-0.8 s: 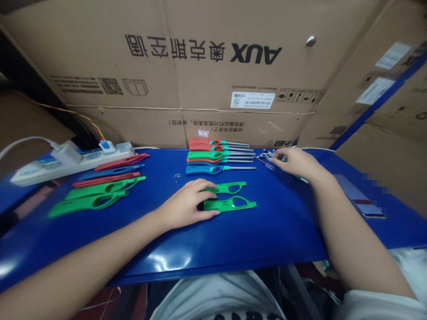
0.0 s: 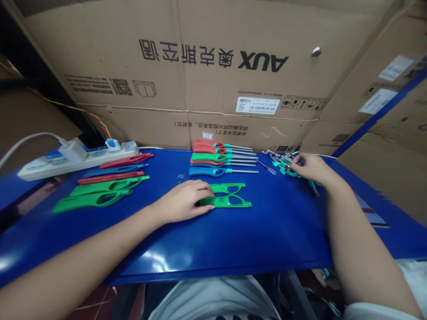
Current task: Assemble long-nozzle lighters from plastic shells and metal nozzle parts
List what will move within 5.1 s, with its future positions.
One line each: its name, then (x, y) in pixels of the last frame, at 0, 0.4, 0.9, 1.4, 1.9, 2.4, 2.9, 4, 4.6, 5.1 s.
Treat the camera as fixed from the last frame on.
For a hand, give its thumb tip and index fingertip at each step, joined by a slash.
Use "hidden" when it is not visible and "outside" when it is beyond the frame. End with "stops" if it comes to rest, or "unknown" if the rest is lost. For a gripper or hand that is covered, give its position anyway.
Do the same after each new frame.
metal nozzle tube with wires: (296, 161) (304, 148) (243, 181) (236, 206) (234, 202) (232, 201) (235, 202) (252, 187) (242, 191) (237, 195)
left hand: (213, 207)/(215, 201) (207, 208)/(209, 202) (211, 189)/(217, 174) (221, 209)/(228, 202) (222, 206)/(227, 200) (222, 207)/(227, 201) (224, 206)/(227, 200) (222, 199)/(222, 200) (223, 202)/(226, 188) (222, 202)/(227, 195)
right hand: (292, 165)/(294, 165) (300, 155)/(305, 154) (240, 185)/(238, 183) (231, 211)/(228, 208) (231, 207)/(228, 204) (230, 206)/(226, 202) (233, 205)/(228, 201) (237, 190)/(257, 193) (234, 191)/(246, 198) (233, 198)/(233, 200)

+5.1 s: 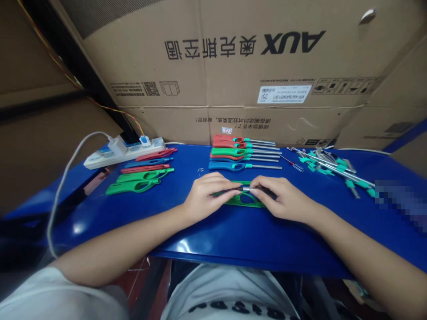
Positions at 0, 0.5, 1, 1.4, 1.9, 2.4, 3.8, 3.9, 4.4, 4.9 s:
metal nozzle tube with wires: (257, 189) (253, 191) (259, 184) (258, 188) (253, 190) (253, 190) (262, 191) (267, 186) (270, 183) (272, 191)
left hand: (240, 195)/(246, 188) (241, 197)/(245, 193) (236, 184)/(239, 184) (234, 195)/(241, 189) (237, 196)/(243, 189) (238, 197)/(244, 191) (247, 200)/(246, 196) (243, 188)/(242, 195) (238, 190)/(237, 184) (238, 196)/(243, 192)
right hand: (252, 192)/(252, 195) (253, 193)/(248, 194) (260, 186)/(256, 185) (257, 192)/(254, 187) (255, 193)/(250, 189) (254, 194)/(249, 192) (251, 194)/(268, 199) (254, 188)/(273, 195) (258, 185)/(276, 189) (260, 195)/(278, 198)

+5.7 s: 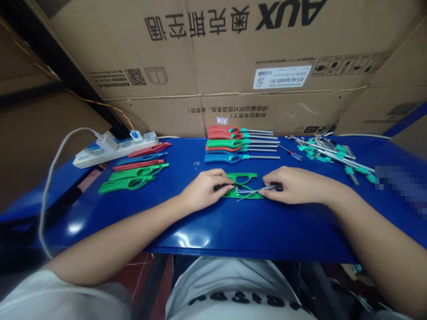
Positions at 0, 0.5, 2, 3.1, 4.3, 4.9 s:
left hand: (233, 187)/(237, 185) (230, 189)/(234, 188) (233, 204)/(227, 197) (232, 207)/(246, 195) (230, 202)/(240, 196) (230, 200)/(240, 196)
right hand: (261, 193)/(279, 194) (258, 196)/(278, 199) (258, 196)/(277, 200) (260, 196)/(268, 196) stops

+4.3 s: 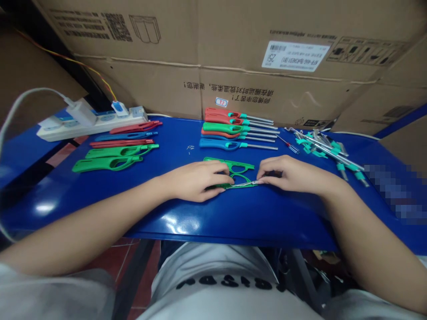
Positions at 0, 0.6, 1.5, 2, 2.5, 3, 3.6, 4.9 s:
metal nozzle tube with wires: (266, 180) (265, 181) (258, 181) stops
right hand: (260, 181)/(259, 185) (258, 181)/(259, 187) (250, 186)/(250, 183) (247, 187)/(253, 189) (245, 182)/(246, 187) (246, 182)/(245, 187) (249, 185)/(244, 187) (248, 188)/(246, 186)

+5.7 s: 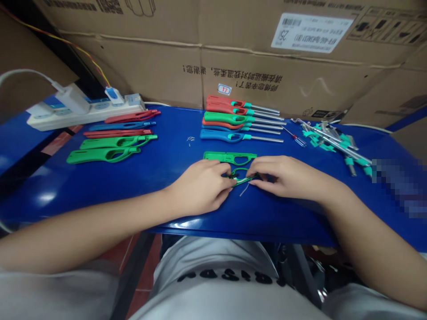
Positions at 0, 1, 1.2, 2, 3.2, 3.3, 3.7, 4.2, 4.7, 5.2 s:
metal nozzle tube with wires: (263, 175) (261, 173) (261, 173) (265, 178) (274, 184) (276, 183) (275, 184) (272, 182) (272, 183) (272, 176)
right hand: (253, 183)/(248, 182) (252, 187)/(249, 180) (253, 188)/(251, 180) (256, 185)/(249, 185) (259, 190)/(250, 190) (259, 190)/(250, 190) (257, 190)/(249, 189) (257, 191)/(247, 189) (257, 192)/(244, 187) (258, 182)/(246, 178)

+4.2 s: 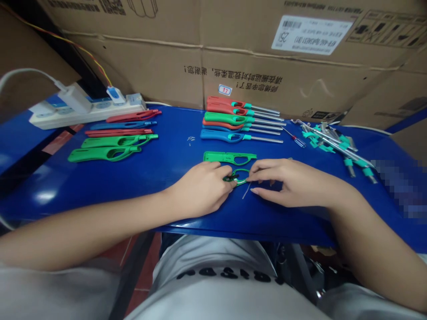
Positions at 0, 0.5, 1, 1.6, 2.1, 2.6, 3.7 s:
metal nozzle tube with wires: (271, 182) (271, 183) (270, 176) (290, 178) stops
small teal trigger piece: hidden hidden hidden hidden hidden (326, 138) (238, 176)
left hand: (232, 189)/(233, 186) (232, 189)/(232, 186) (231, 187)/(234, 183) (229, 183)/(235, 180) (228, 181)/(234, 177) (231, 182)/(238, 174) (230, 184)/(233, 175)
right hand: (256, 191)/(246, 188) (256, 192)/(244, 187) (257, 182)/(245, 178) (293, 148)/(288, 147) (324, 147)/(321, 140) (311, 140)/(313, 143) (248, 178)/(248, 182)

